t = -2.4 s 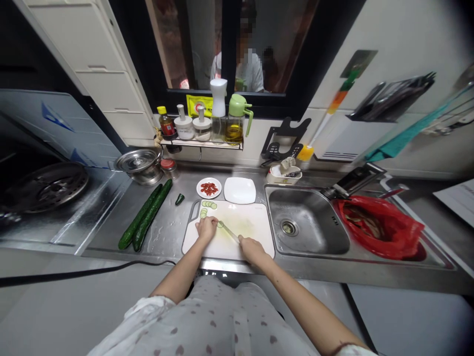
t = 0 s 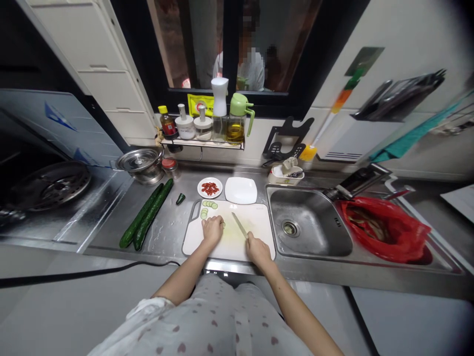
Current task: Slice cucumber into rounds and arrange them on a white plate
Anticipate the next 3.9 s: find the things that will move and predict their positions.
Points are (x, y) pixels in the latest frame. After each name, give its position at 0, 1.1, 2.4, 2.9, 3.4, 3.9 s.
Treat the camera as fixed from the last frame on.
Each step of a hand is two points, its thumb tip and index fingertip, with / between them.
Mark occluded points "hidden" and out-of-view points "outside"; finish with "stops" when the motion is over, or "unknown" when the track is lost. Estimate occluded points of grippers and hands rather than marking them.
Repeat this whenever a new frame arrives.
round cucumber slice: (222, 223) (204, 218) hidden hidden (202, 218) (202, 218)
round cucumber slice: (215, 206) (215, 206) (215, 206) (218, 210) (224, 225) (222, 228)
left hand: (221, 223)/(223, 223) (204, 217)/(202, 217) (214, 206)/(215, 202) (216, 208)/(217, 209) (223, 226)/(225, 229) (223, 230)/(225, 226)

